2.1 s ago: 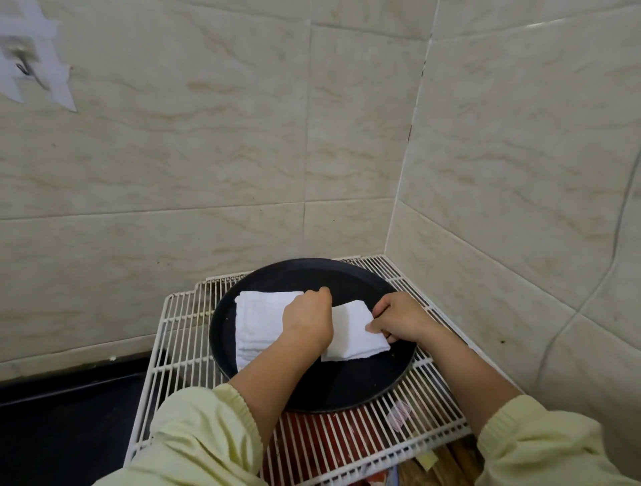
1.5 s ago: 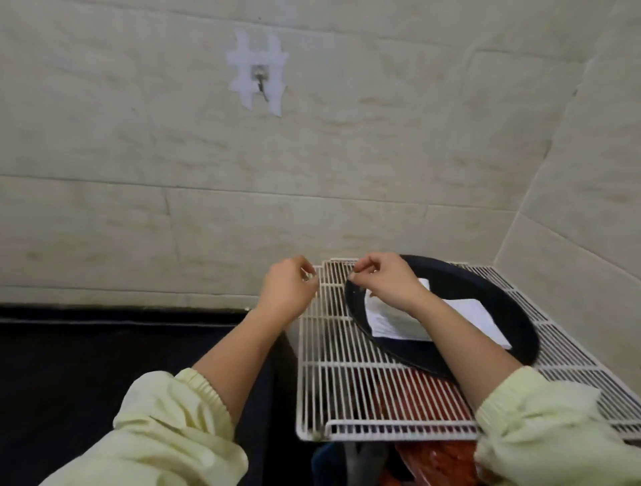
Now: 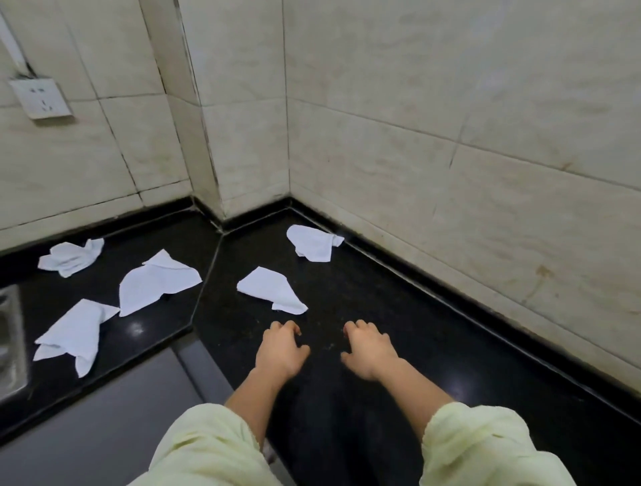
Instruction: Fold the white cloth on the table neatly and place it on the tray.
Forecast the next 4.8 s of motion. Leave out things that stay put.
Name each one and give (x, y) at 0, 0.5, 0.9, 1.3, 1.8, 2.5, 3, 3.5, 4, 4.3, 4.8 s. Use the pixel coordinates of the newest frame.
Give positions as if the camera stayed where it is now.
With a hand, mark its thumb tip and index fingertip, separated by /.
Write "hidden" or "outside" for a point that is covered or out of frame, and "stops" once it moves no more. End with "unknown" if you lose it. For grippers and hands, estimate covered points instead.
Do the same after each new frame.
white cloth: (271, 289) (271, 289) (271, 288) (273, 292) (305, 319) (330, 311) (346, 291) (375, 286) (356, 353) (360, 354) (364, 352)
left hand: (306, 344)/(298, 328) (252, 293)/(251, 286) (250, 279)/(241, 271) (264, 277)/(264, 279) (296, 295)/(296, 299) (319, 268)/(312, 272) (333, 251)/(331, 257) (338, 273)/(345, 271) (310, 346)/(309, 350) (320, 336)/(318, 340) (329, 325)/(337, 324)
right hand: (342, 350)/(345, 326) (293, 302)/(302, 301) (293, 299)/(303, 302) (292, 309)/(293, 306) (318, 333)/(327, 320) (337, 318)/(353, 318) (385, 295)/(392, 300) (408, 299)/(418, 303) (385, 399)/(388, 392) (397, 376)/(406, 386) (410, 359)/(415, 365)

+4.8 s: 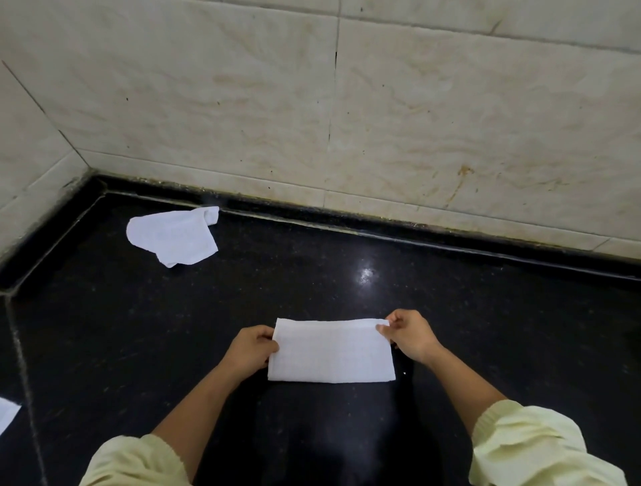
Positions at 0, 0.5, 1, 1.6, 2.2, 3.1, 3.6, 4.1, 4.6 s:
white cloth: (332, 351) (331, 351) (331, 353) (329, 353) (315, 353) (299, 349) (299, 353) (305, 356) (359, 361)
left hand: (274, 346)/(283, 337) (279, 338)/(274, 324) (293, 370)/(290, 354) (289, 372)/(278, 348) (269, 359)/(272, 345) (268, 360)/(272, 349) (259, 344)/(264, 354) (287, 357)/(286, 355) (337, 357)/(342, 346)
right hand: (379, 326)/(388, 332) (381, 328)/(384, 324) (380, 363)/(387, 360) (373, 351)/(380, 357) (345, 341)/(354, 337) (282, 352)/(281, 350) (347, 344)/(342, 344) (328, 352)/(329, 350) (382, 367)/(376, 355)

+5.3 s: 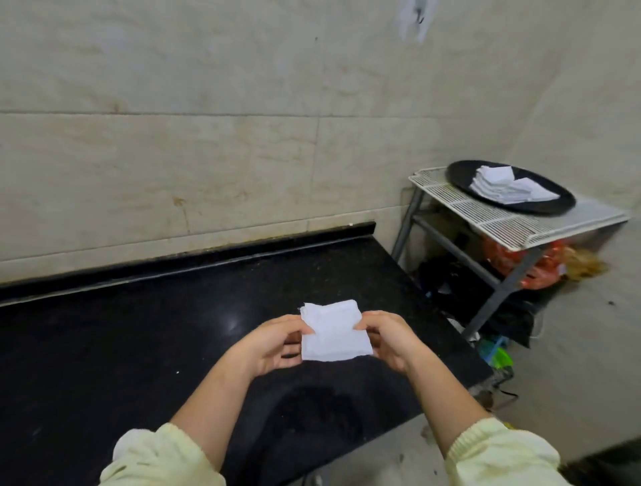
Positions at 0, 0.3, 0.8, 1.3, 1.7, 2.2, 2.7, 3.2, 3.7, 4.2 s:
white cloth: (334, 332) (423, 307) (506, 224) (543, 170) (562, 158) (553, 174) (548, 183) (554, 181) (554, 181) hidden
left hand: (313, 333)/(315, 323) (402, 307)/(404, 298) (483, 223)/(487, 216) (523, 168)/(520, 168) (543, 158)/(539, 158) (536, 173)/(525, 163) (531, 184)/(521, 172) (527, 165)/(522, 164) (428, 203)/(420, 202) (277, 300)/(266, 293)
right hand: (354, 330)/(349, 319) (441, 307)/(439, 299) (519, 228)/(520, 219) (553, 174)/(549, 168) (564, 164)/(563, 158) (553, 177)/(550, 173) (549, 188)/(550, 183) (544, 163)/(545, 164) (448, 195)/(444, 195) (314, 282)/(311, 279)

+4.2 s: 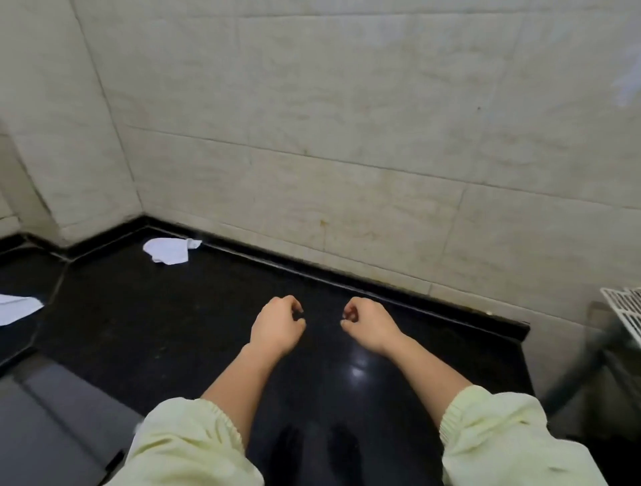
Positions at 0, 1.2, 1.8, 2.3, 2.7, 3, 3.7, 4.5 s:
white cloth: (169, 251) (169, 251) (163, 252) (154, 244) (170, 248) (190, 264) (245, 273) (233, 327)
left hand: (301, 316)/(300, 307) (151, 263)/(150, 259) (153, 263)/(153, 258) (146, 251)/(146, 250) (143, 247)/(143, 246) (153, 249)/(159, 250) (208, 246)/(212, 247) (192, 330)/(190, 331)
right hand: (343, 322)/(344, 319) (177, 261)/(183, 257) (173, 260)/(182, 260) (164, 239)/(170, 240) (170, 227)/(167, 224) (204, 235)/(199, 231) (282, 255)/(278, 251) (262, 352)/(264, 357)

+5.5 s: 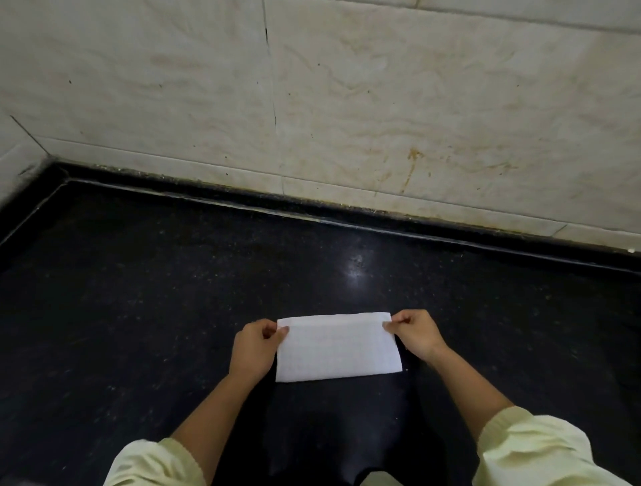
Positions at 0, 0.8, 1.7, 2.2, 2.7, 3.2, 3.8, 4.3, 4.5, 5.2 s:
white cloth: (338, 347) (334, 345) (334, 347) (318, 348) (304, 346) (303, 346) (304, 349) (306, 351) (309, 354) (346, 358)
left hand: (284, 325)/(282, 329) (290, 360)/(286, 345) (279, 364)/(282, 346) (279, 361)/(280, 347) (280, 362)/(278, 347) (279, 362)/(277, 347) (261, 354)/(268, 345) (284, 350)/(277, 359) (291, 355)/(292, 357) (325, 359)/(335, 350)
right hand: (386, 325)/(388, 332) (390, 347)/(390, 349) (384, 335)/(388, 345) (343, 334)/(351, 332) (294, 345)/(300, 339) (287, 350)/(289, 347) (335, 335)/(327, 334) (323, 347)/(327, 344) (326, 346)/(326, 341) (368, 361)/(367, 346)

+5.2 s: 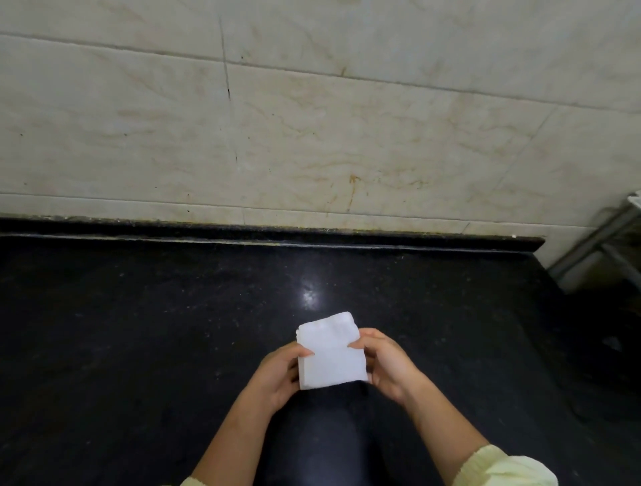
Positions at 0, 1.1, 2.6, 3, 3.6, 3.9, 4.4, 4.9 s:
white cloth: (330, 351) outside outside outside outside outside outside hidden
left hand: (313, 356)/(319, 347) (622, 394)/(611, 368) outside outside outside outside outside (588, 417)/(556, 396)
right hand: (349, 348)/(346, 337) outside outside outside outside outside outside (600, 391)/(577, 365)

